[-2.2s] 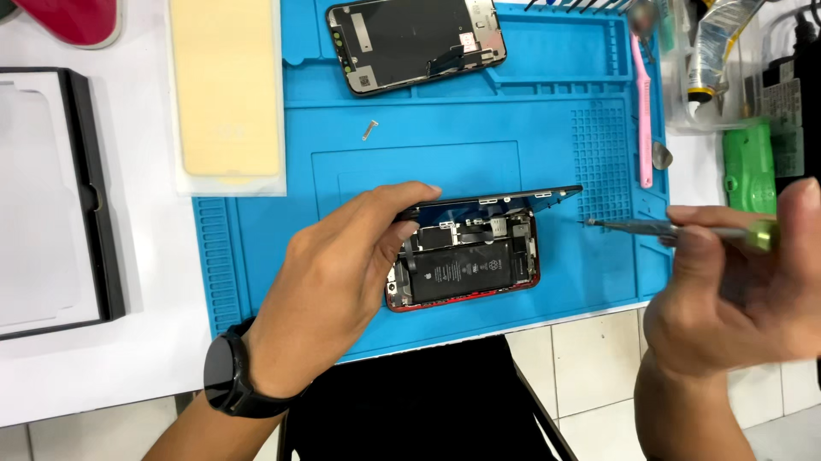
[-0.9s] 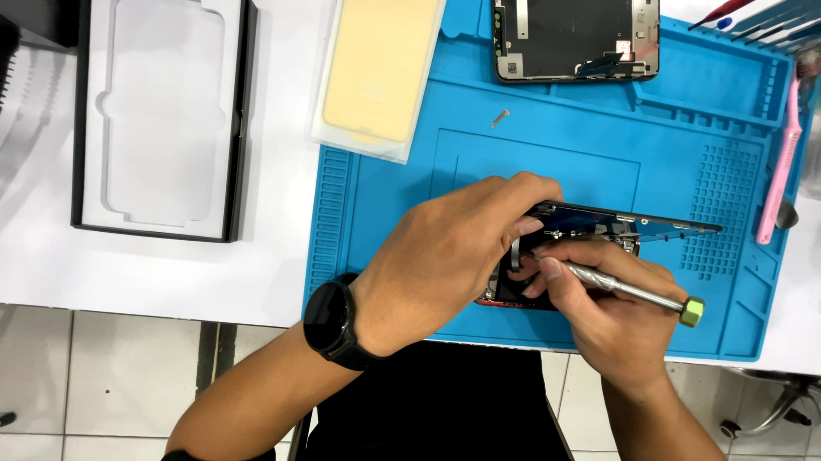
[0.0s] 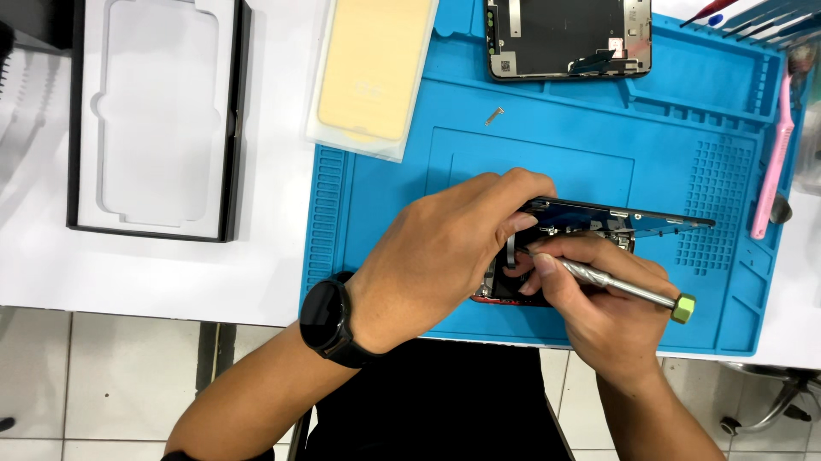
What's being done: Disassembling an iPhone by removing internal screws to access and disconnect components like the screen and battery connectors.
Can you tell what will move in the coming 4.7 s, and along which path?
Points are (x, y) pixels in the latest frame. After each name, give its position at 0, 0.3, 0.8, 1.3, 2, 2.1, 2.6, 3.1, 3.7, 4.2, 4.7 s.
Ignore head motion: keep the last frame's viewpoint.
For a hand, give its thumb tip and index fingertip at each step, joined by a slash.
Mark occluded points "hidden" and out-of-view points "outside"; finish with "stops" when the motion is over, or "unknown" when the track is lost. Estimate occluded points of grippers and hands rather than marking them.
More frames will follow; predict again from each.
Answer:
silver screwdriver with green cap: (608, 282) (609, 281) outside (761, 270) (760, 266) (757, 267) (748, 282) (705, 278) (695, 277) stops
opened red iPhone with attached screen: (571, 233) (573, 234) (594, 252) (613, 251) (618, 250) (617, 250) (607, 246) (597, 241) (591, 240) stops
left hand: (528, 224)/(548, 204) (530, 226)/(548, 209) (538, 219)/(564, 184) (550, 217)/(571, 188) (552, 215)/(572, 201) (552, 214)/(569, 216) (573, 249)/(572, 238) (576, 263)/(573, 249) (568, 257)/(564, 253) stops
right hand: (540, 253)/(539, 251) (540, 255)/(539, 254) (797, 320)/outside (712, 252)/outside (717, 248)/outside (715, 249)/outside (724, 260)/outside (676, 263)/(801, 265) (663, 257)/(794, 264) (653, 253)/(789, 260) (652, 253)/(789, 264)

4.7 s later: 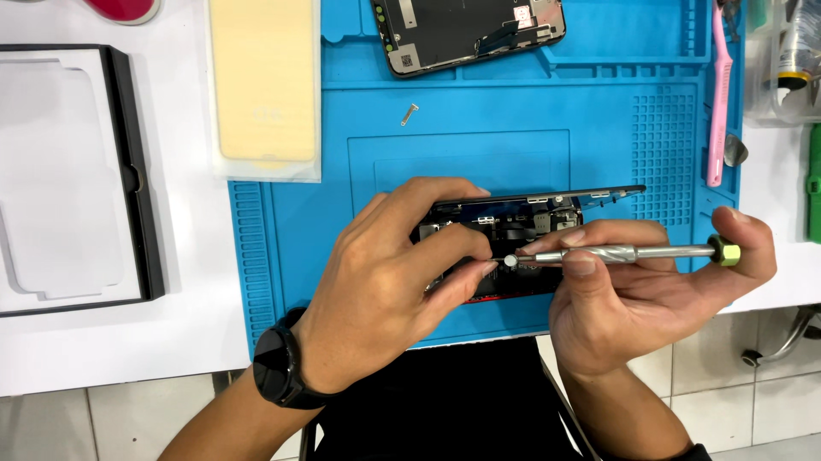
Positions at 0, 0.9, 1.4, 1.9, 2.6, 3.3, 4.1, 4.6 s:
silver screwdriver with green cap: (618, 255) (593, 247) (557, 242) (492, 261) (473, 256) (474, 255) (452, 265) (454, 267)
opened red iPhone with attached screen: (507, 237) (502, 250) (468, 257) (439, 248) (433, 240) (432, 241) (440, 256) (438, 253)
left hand: (487, 258)/(480, 255) (444, 224)/(468, 184) (439, 222)/(459, 204) (424, 230)/(449, 179) (412, 231)/(445, 185) (420, 232)/(448, 186) (420, 235)/(450, 185) (415, 231)/(447, 185)
right hand: (581, 234)/(711, 228) (538, 223)/(680, 225) (512, 217)/(634, 217) (453, 232)/(534, 235) (439, 228)/(500, 233) (440, 245)/(487, 222) (481, 271)/(478, 233) (487, 246)/(474, 235)

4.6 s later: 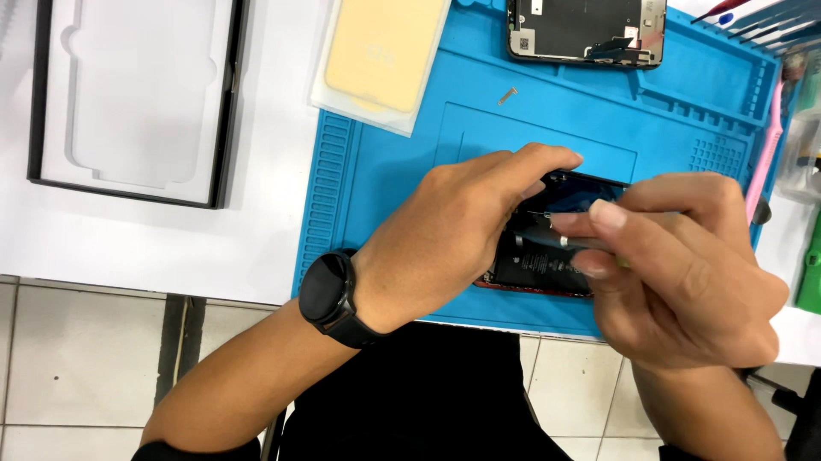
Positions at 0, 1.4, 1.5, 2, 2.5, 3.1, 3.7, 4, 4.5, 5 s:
silver screwdriver with green cap: (567, 241) (567, 235) (565, 245) (565, 247) outside (702, 340) (581, 321) (581, 319) (613, 336) (763, 292)
opened red iPhone with attached screen: (541, 228) (549, 229) (544, 230) (544, 230) (575, 239) (605, 240) (609, 236) (609, 237) (614, 237) (622, 238)
left hand: (522, 202)/(573, 164) (525, 201)/(575, 164) (535, 209)/(575, 168) (537, 208)/(574, 167) (500, 201)/(572, 163) (546, 188)/(586, 163) (546, 187)/(584, 165) (546, 187)/(585, 165) (554, 186)/(587, 166) (572, 192)/(587, 159)
right hand: (604, 228)/(605, 212) (580, 228)/(606, 209) (564, 247)/(599, 221) (575, 247)/(612, 226) (816, 299)/(785, 301) (657, 328)/(674, 320) (536, 289)/(557, 294) (536, 289)/(556, 293) (563, 312)/(584, 307) (741, 287)/(743, 270)

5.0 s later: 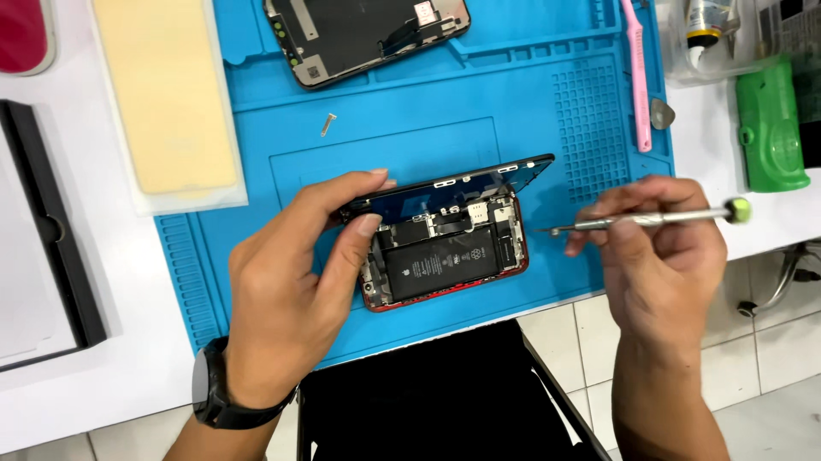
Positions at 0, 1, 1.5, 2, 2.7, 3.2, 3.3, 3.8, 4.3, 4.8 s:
silver screwdriver with green cap: (644, 220) (588, 174) (578, 168) stops
dark screwdriver with black cap: hidden hidden hidden hidden (609, 225) (607, 226) (607, 226) (557, 261) (529, 257) (571, 256)
opened red iPhone with attached screen: (440, 241) (458, 242) (448, 248) (435, 247) (439, 246) (437, 245) (437, 245) (427, 241) stops
left hand: (367, 218)/(373, 179) (381, 228)/(394, 222) (369, 235)/(394, 229) (353, 239)/(389, 228) (361, 237)/(394, 227) (359, 234)/(395, 227) (362, 236)/(394, 227) (410, 268)/(403, 246) (400, 259)/(400, 252) (396, 254)/(400, 256)
right hand: (623, 222)/(628, 200) (586, 153)/(599, 117) outside outside (595, 216)/(582, 214) (591, 216)/(577, 215) (593, 216)/(576, 219) (537, 264)/(530, 249) (510, 262)/(504, 246) (548, 244)/(647, 206)

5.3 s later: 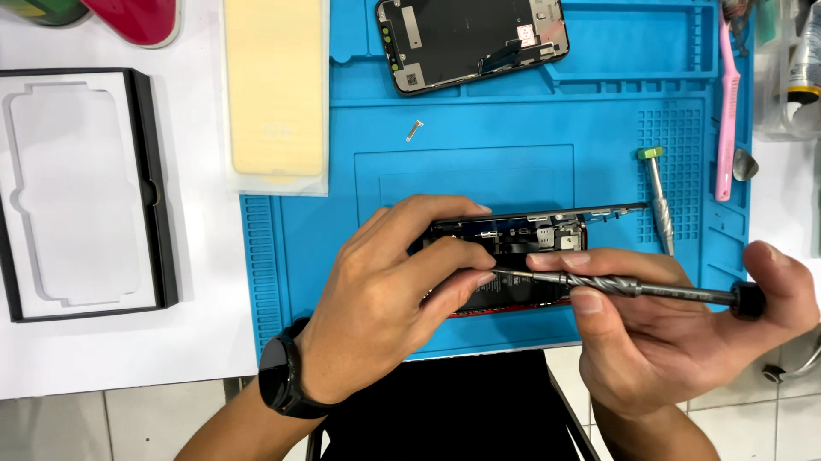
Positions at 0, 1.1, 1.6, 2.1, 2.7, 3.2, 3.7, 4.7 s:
dark screwdriver with black cap: (629, 286) (648, 272) (545, 282) (500, 268) (490, 264) (527, 247) (519, 247) (484, 216)
opened red iPhone with attached screen: (513, 254) (507, 257) (474, 267) (436, 272) (440, 271) (489, 257) (503, 258) (478, 266)
left hand: (480, 266)/(483, 263) (443, 242)/(462, 196) (438, 237)/(462, 204) (438, 249)/(445, 219) (433, 242)/(451, 220) (432, 219)/(454, 190) stops
right hand: (588, 276)/(731, 256) (619, 255)/(779, 243) (532, 257)/(641, 270) (511, 234)/(582, 237) (501, 237)/(576, 241) (488, 257)/(569, 215) (477, 264)/(538, 223) (483, 254)/(509, 221)

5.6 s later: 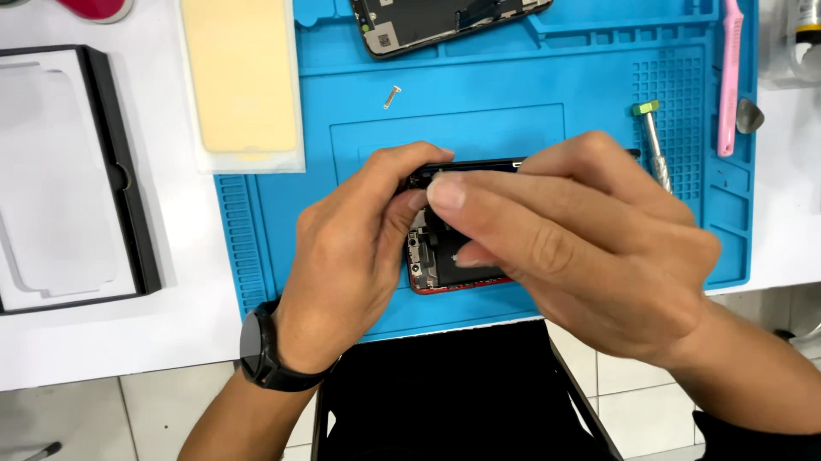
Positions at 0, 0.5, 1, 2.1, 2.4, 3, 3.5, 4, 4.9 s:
silver screwdriver with green cap: (657, 159) (657, 159) (657, 159) (676, 181) (674, 186) (633, 226) (603, 220) stops
dark screwdriver with black cap: (436, 225) (600, 152) (696, 109) (668, 116) stops
opened red iPhone with attached screen: (449, 243) (473, 224) (506, 228) (506, 228) (506, 228) (503, 221) stops
left hand: (416, 188)/(443, 157) (420, 191)/(442, 157) (425, 204)/(446, 169) (433, 202)/(457, 185) (432, 199)/(458, 194) (475, 239)/(470, 222) (469, 236)/(471, 231) stops
right hand: (463, 216)/(458, 195) (536, 222)/(572, 170) (696, 71)/(714, 31) (671, 177)/(751, 119) (667, 181)/(742, 124) (631, 221)/(733, 178) (598, 217)/(698, 169) (602, 217)/(700, 173) (600, 221)/(699, 176)

